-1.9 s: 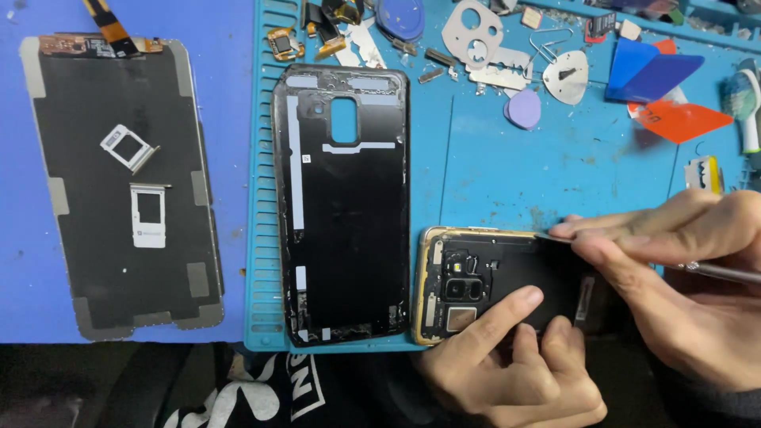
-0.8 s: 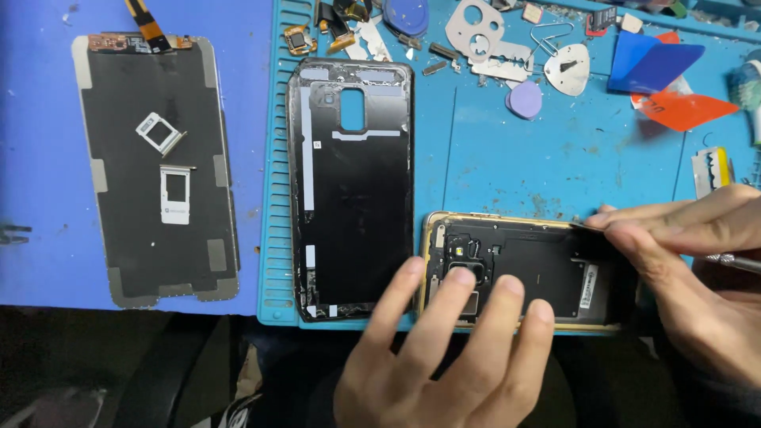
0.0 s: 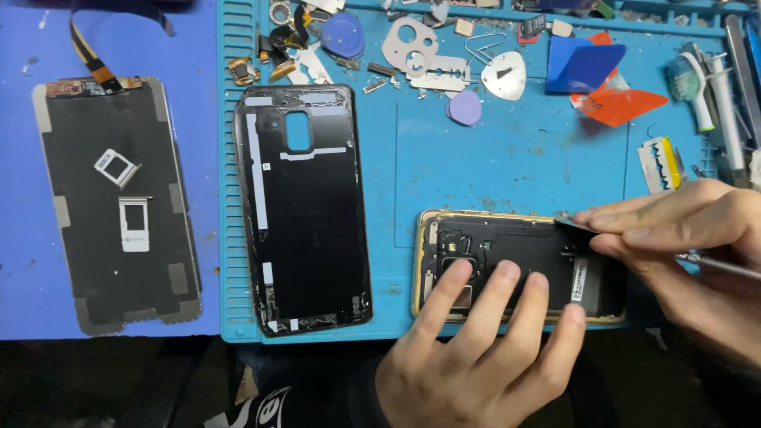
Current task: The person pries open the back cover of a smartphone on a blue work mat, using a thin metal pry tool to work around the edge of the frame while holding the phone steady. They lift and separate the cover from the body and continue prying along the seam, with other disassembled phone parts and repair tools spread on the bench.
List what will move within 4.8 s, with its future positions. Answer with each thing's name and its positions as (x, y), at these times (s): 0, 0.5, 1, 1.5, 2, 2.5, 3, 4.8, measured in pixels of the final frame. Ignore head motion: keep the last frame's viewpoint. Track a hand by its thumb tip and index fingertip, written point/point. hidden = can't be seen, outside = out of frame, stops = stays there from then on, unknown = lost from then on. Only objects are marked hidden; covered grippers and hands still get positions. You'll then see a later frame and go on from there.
thin metal pry tool: (687, 256) (620, 244) (608, 250) (595, 253) (567, 247) (567, 255) (585, 252) (680, 308)
left hand: (546, 315)/(573, 308) (545, 297)/(550, 302) (539, 295)/(546, 299) (544, 287)/(536, 306) (548, 289)/(540, 304) (525, 291)/(541, 306) (537, 291)/(537, 301) unknown
right hand: (606, 249)/(653, 231) (550, 250)/(568, 252) (549, 243)/(540, 249) (542, 250)/(523, 250) (531, 266)/(521, 257) (515, 265)/(514, 258) (525, 251)/(533, 258) (565, 289)/(587, 283)

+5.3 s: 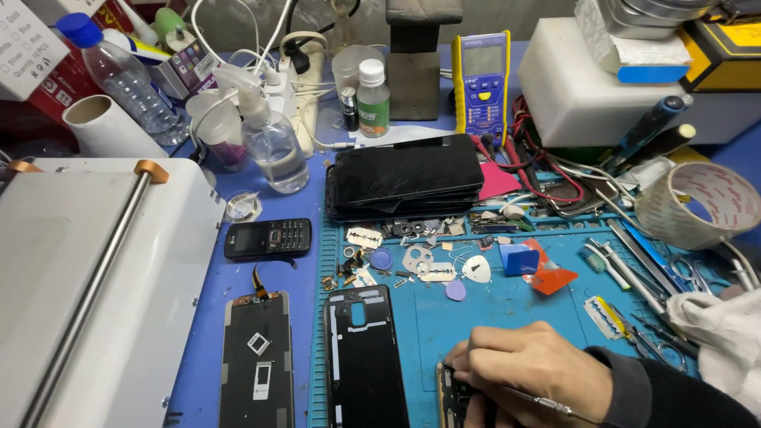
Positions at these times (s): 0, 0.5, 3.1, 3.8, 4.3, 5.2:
thin metal pry tool: (537, 401) (646, 416) outside outside outside outside
right hand: (478, 378)/(484, 384) (558, 396)/(579, 394) outside (707, 427)/(679, 386) outside/(684, 420) outside

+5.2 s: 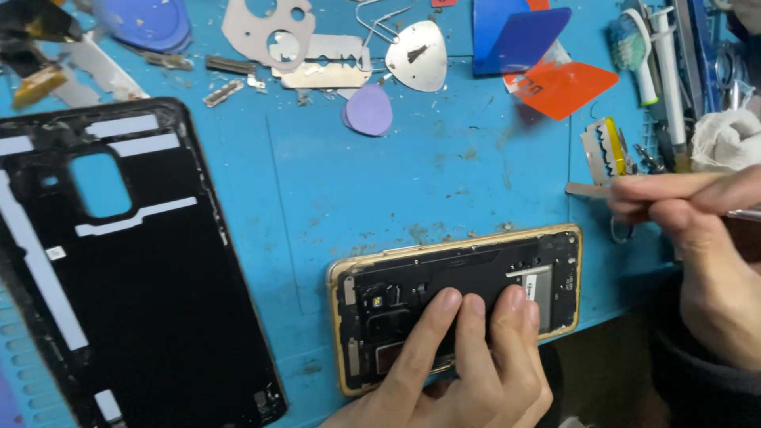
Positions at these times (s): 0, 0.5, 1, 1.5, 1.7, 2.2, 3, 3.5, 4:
thin metal pry tool: (719, 207) (712, 236) (681, 244) (686, 242) (683, 244) (682, 250) (708, 236) (582, 236) (552, 286)
left hand: (495, 310)/(525, 311) (513, 308)/(512, 311) (504, 293)/(514, 305) (507, 298)/(513, 310) (504, 299)/(511, 313) (504, 297)/(513, 314) (502, 300)/(510, 318) (506, 293)/(506, 308) (513, 313)/(502, 313)
right hand: (670, 198)/(687, 185) (655, 244)/(683, 226) (630, 250)/(657, 229) (636, 241)/(639, 232) (639, 246)/(663, 228) (630, 252)/(650, 234) (686, 266)/(685, 222) (556, 258)/(532, 225) (548, 217)/(547, 210)

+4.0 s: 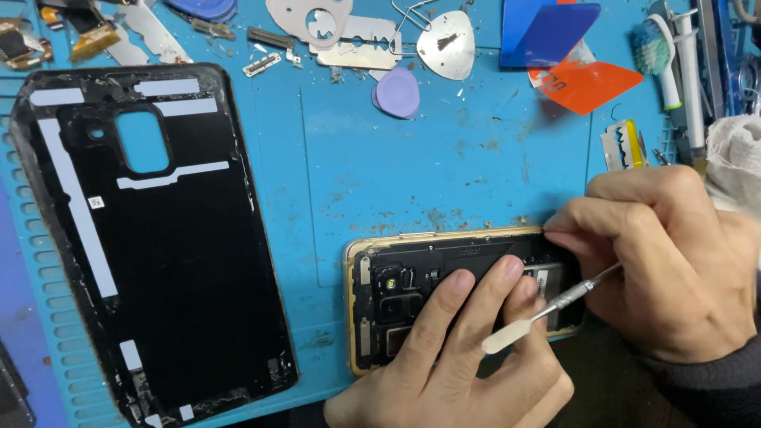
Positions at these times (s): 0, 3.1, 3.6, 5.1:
gold-framed smartphone body: (468, 297) (506, 319) (459, 361) (455, 347)
thin metal pry tool: (575, 291) outside outside outside
left hand: (543, 323)/(531, 321) (546, 337)/(571, 333) (535, 373)/(562, 393) (526, 352)/(540, 389)
right hand: (574, 218)/(577, 211) (738, 259)/outside (702, 270)/outside (652, 277)/(730, 269)

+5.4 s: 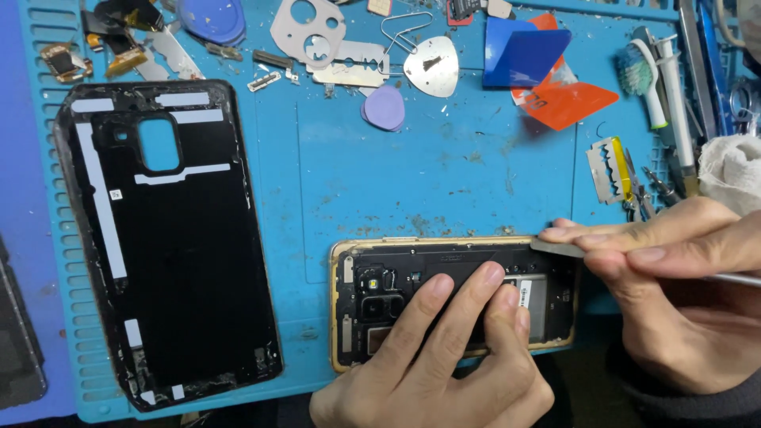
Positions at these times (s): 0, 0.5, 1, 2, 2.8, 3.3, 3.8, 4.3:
thin metal pry tool: (696, 272) (691, 267) (692, 262) (687, 268) (684, 271) (681, 269) (684, 276) (688, 280)
right hand: (604, 256)/(646, 249) (600, 252)/(645, 245) (610, 251)/(651, 247) (605, 257)/(634, 252) (600, 255)/(629, 254) (603, 254)/(631, 255) (595, 257)/(595, 266) (601, 264)/(615, 269)

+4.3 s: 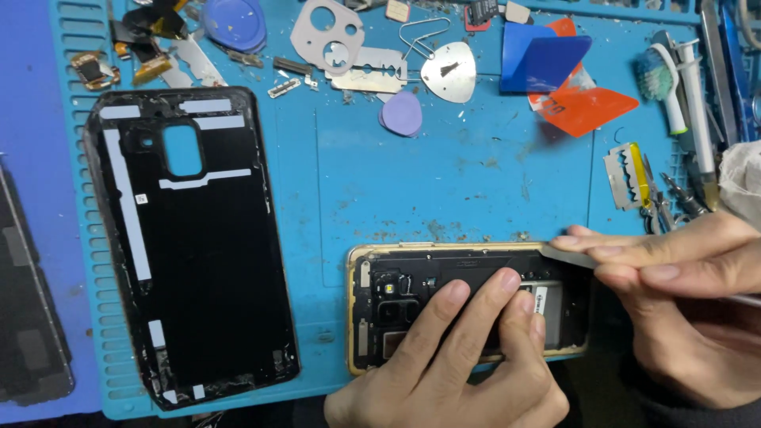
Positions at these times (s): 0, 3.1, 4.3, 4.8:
gold-framed smartphone body: (470, 308) (526, 366) (442, 349) (444, 345)
thin metal pry tool: (704, 287) outside (751, 331) (735, 319)
left hand: (521, 316)/(528, 333) (617, 384)/(625, 376) (515, 355)/(511, 402) (518, 358)/(512, 399)
right hand: (613, 268)/(628, 273) (724, 295)/outside (605, 296)/(665, 285) (602, 274)/(622, 302)

